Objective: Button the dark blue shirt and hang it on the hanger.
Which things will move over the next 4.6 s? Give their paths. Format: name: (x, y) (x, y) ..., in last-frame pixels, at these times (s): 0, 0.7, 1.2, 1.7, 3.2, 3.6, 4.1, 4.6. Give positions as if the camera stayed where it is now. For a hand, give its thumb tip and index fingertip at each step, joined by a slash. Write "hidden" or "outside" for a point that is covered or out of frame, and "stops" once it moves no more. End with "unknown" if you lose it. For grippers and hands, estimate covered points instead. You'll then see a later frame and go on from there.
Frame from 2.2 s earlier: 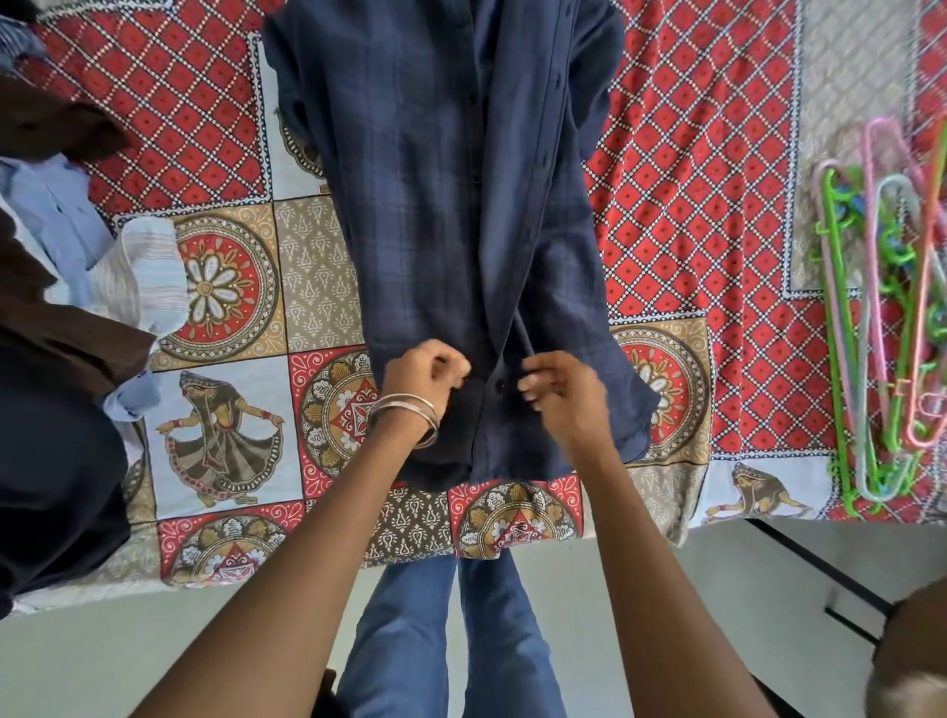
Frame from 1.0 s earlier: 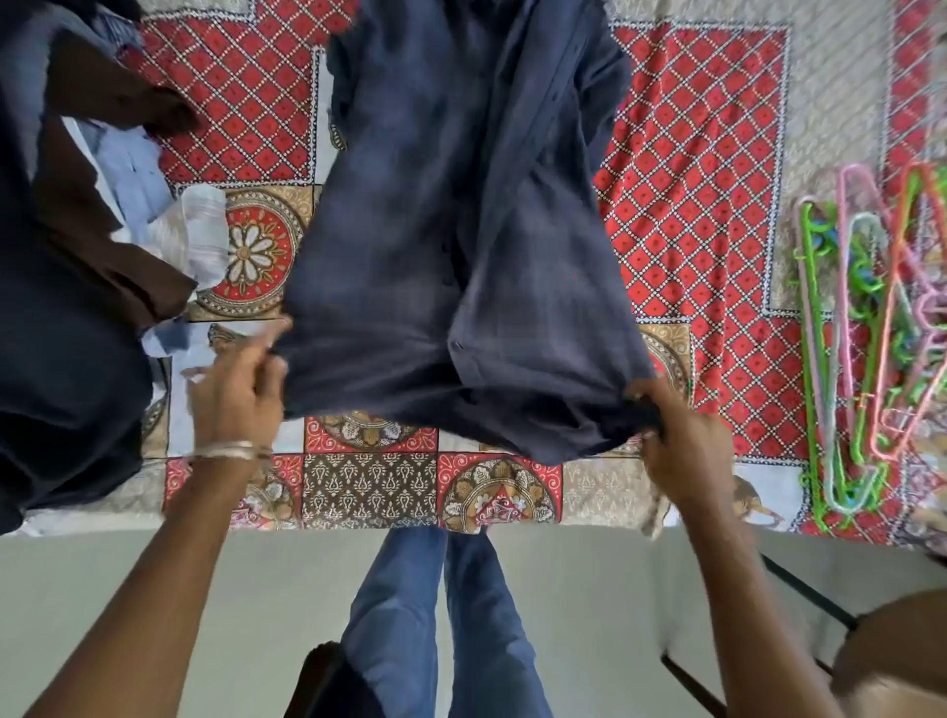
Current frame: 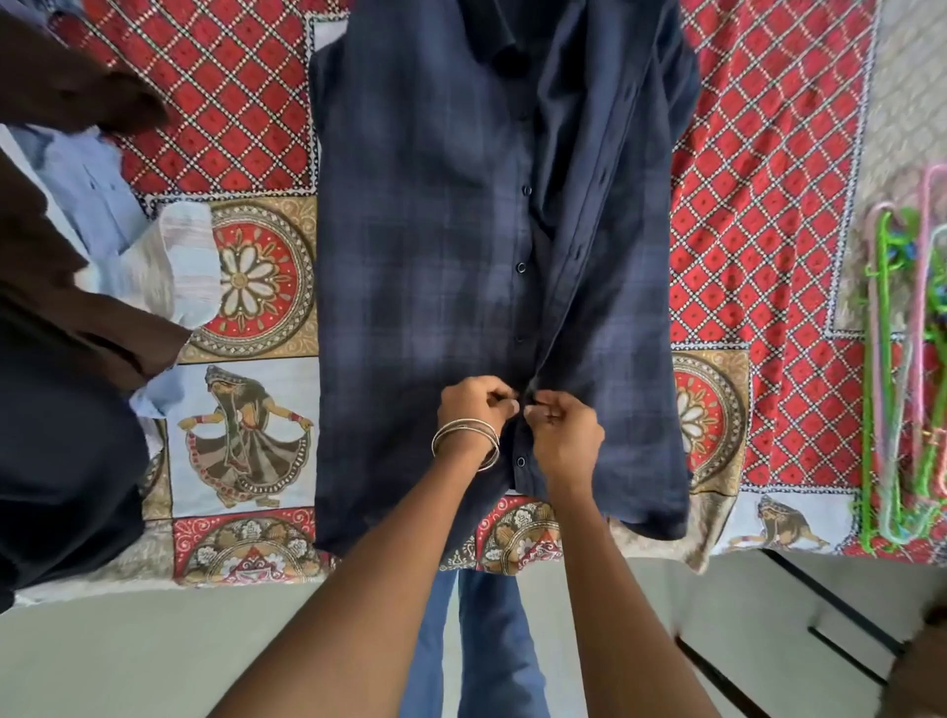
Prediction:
dark blue plaid shirt: (500, 259) (502, 260) (505, 265) (504, 268) (496, 269) (492, 271) (501, 266) (495, 312)
left hand: (514, 408)/(513, 400) (514, 378)/(517, 384) (515, 387)/(520, 384) (520, 374)/(517, 384) (517, 376)/(516, 362) (360, 375)/(308, 375) (326, 374)/(291, 389) (445, 422)/(458, 412)
right hand: (537, 410)/(538, 398) (535, 400)/(531, 394) (538, 395)/(522, 407) (525, 395)/(527, 395) (538, 400)/(529, 394) (647, 387)/(681, 387) (650, 425)/(658, 439) (504, 438)/(514, 428)

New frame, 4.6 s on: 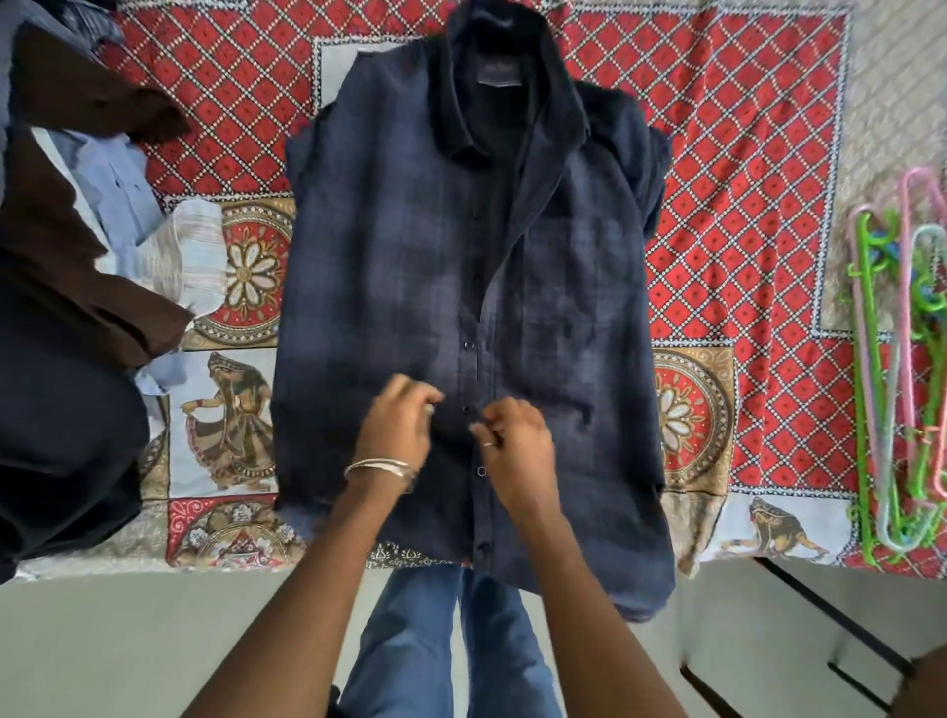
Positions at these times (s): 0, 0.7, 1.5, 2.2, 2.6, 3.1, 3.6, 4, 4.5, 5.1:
left hand: (422, 410)/(434, 400) (465, 406)/(466, 405) (471, 404)/(473, 402) (477, 397)/(481, 399) (481, 393)/(483, 393) (482, 390)/(480, 397) (466, 388)/(467, 379) (441, 343)/(457, 335) (466, 332)/(466, 335) (474, 330)/(475, 332)
right hand: (479, 426)/(489, 416) (482, 414)/(482, 402) (480, 420)/(484, 410) (495, 419)/(489, 404) (493, 407)/(489, 406) (484, 403)/(484, 403) (497, 400)/(498, 409) (475, 355)/(496, 330) (483, 340)/(484, 334) (502, 342)/(484, 335)

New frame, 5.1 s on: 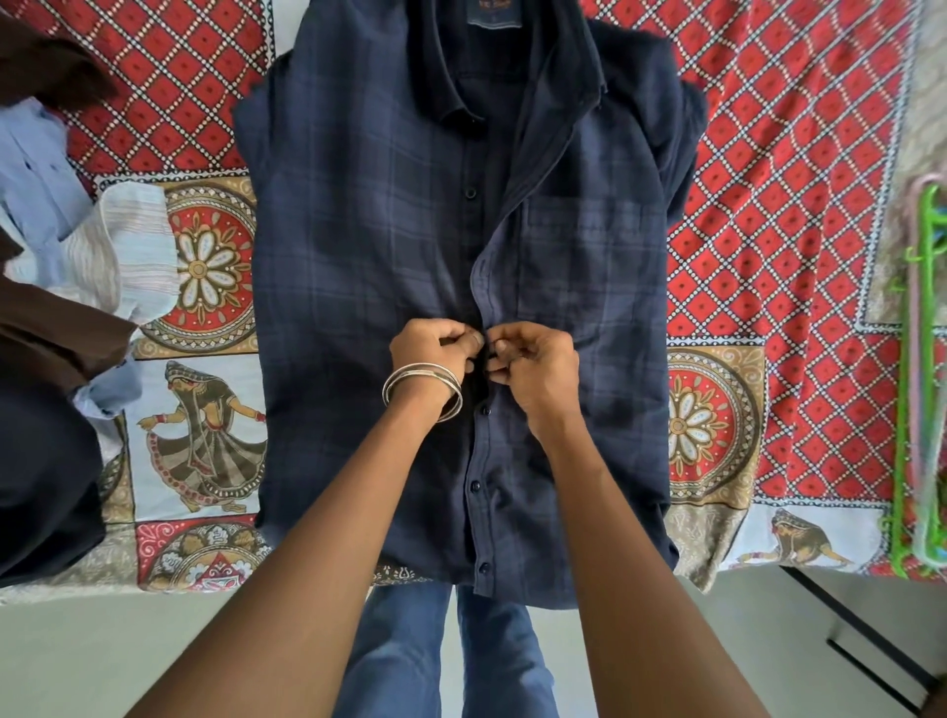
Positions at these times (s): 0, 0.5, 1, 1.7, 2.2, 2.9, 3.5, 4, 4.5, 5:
left hand: (475, 334)/(475, 336) (487, 329)/(482, 337) (477, 330)/(476, 331) (473, 328)/(468, 339) (413, 262)/(431, 247) (484, 262)/(481, 261) (481, 266)/(484, 269) (482, 265)/(479, 271) (484, 248)/(473, 268) (477, 245)/(475, 262)
right hand: (507, 348)/(486, 341) (488, 347)/(485, 337) (481, 351)/(487, 337) (496, 346)/(486, 339) (491, 277)/(499, 272) (496, 272)/(506, 255) (496, 268)/(513, 242) (492, 282)/(501, 265) (480, 269)/(483, 256) (485, 265)/(486, 269)

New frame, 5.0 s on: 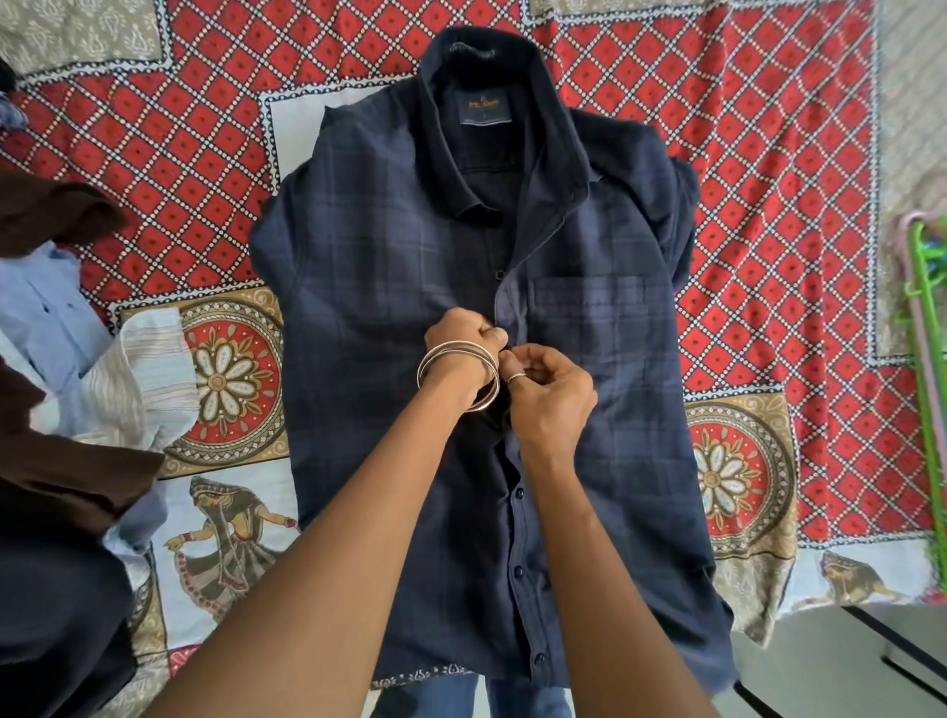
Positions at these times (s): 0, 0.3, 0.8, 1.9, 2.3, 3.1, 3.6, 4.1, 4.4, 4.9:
dark blue plaid shirt: (488, 382) (490, 380) (488, 389) (490, 442) (484, 439) (504, 444) (496, 422) (403, 379) stops
left hand: (495, 328)/(493, 342) (502, 326)/(501, 348) (348, 352)/(284, 362) (307, 417)/(182, 431) (468, 337)/(446, 249) (500, 256)/(440, 261) (491, 261)/(416, 216) (692, 358)/(689, 353) (918, 365)/(938, 379) outside
right hand: (507, 351)/(509, 354) (520, 351)/(512, 353) (640, 349)/(678, 371) (683, 353)/(732, 308) (624, 336)/(627, 274) (586, 276)/(644, 246) (529, 289)/(562, 246) (874, 368)/(875, 365) outside outside

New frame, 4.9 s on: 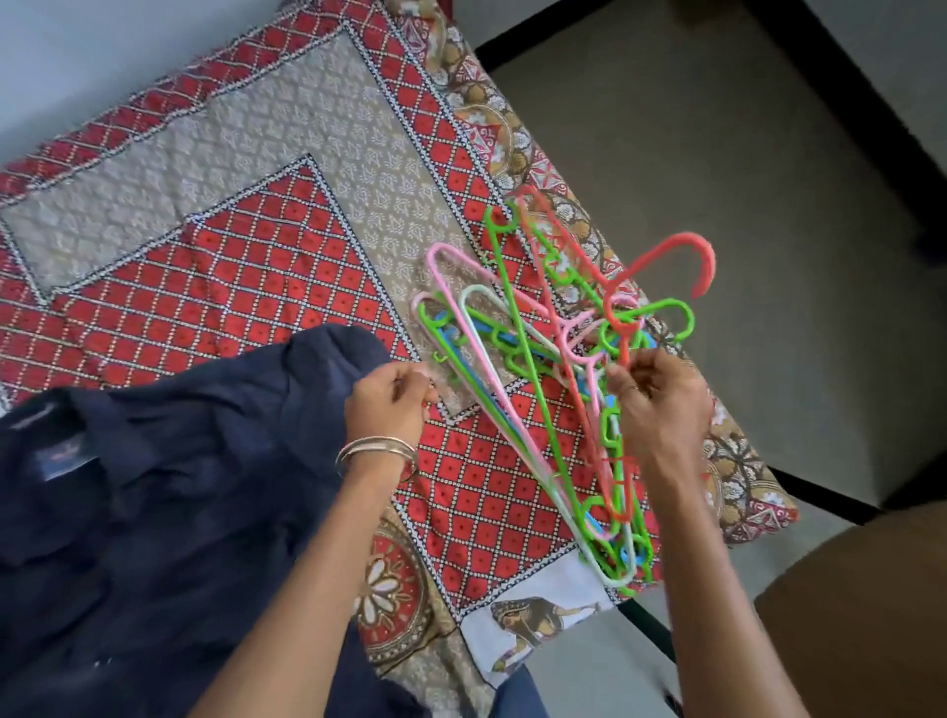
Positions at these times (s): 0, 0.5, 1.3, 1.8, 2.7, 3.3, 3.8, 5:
dark blue plaid shirt: (148, 577) (148, 577) (245, 575) (266, 566) (229, 580) (263, 583) (228, 578) (250, 566)
coral red plastic hanger: (592, 348) (109, 519) outside outside outside outside outside outside
left hand: (421, 367)/(434, 373) (117, 450)/(132, 455) outside outside outside outside outside outside
right hand: (609, 362)/(615, 364) (138, 562)/(158, 527) outside outside outside (23, 452)/(20, 477) outside/(18, 462) (50, 684)/(142, 599)

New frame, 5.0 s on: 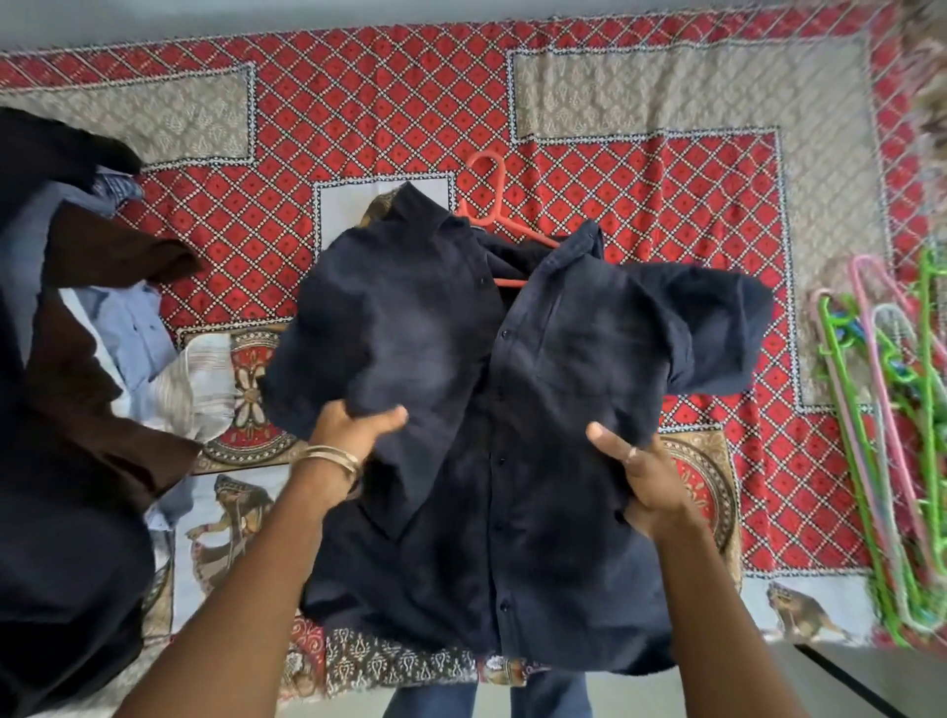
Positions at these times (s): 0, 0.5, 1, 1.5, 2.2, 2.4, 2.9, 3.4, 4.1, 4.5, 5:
dark blue plaid shirt: (496, 437) (481, 480) (477, 489) (474, 475) (472, 462) (469, 463) (469, 465) (464, 471) (461, 473) (460, 472) (457, 464)
coral red plastic hanger: (496, 237) (496, 237) (470, 324) (480, 317) (461, 278) (464, 294) (443, 300) stops
left hand: (410, 413)/(399, 411) (327, 519)/(251, 504) (433, 320)/(429, 302) (442, 313)/(434, 299) (451, 259)/(437, 251) (440, 263)/(423, 264) (442, 469)/(424, 455) (407, 502)/(394, 485) (410, 484)/(406, 480) (407, 425)/(420, 418) (428, 435)/(424, 435)
right hand: (579, 433)/(575, 412) (606, 533)/(675, 524) (527, 352)/(562, 349) (547, 355)/(555, 336) (484, 392)/(467, 335) (520, 350)/(530, 347) (489, 408)/(497, 406) (476, 422)/(495, 415) (454, 423)/(476, 418) (429, 426)/(462, 414) (448, 416)/(457, 420)

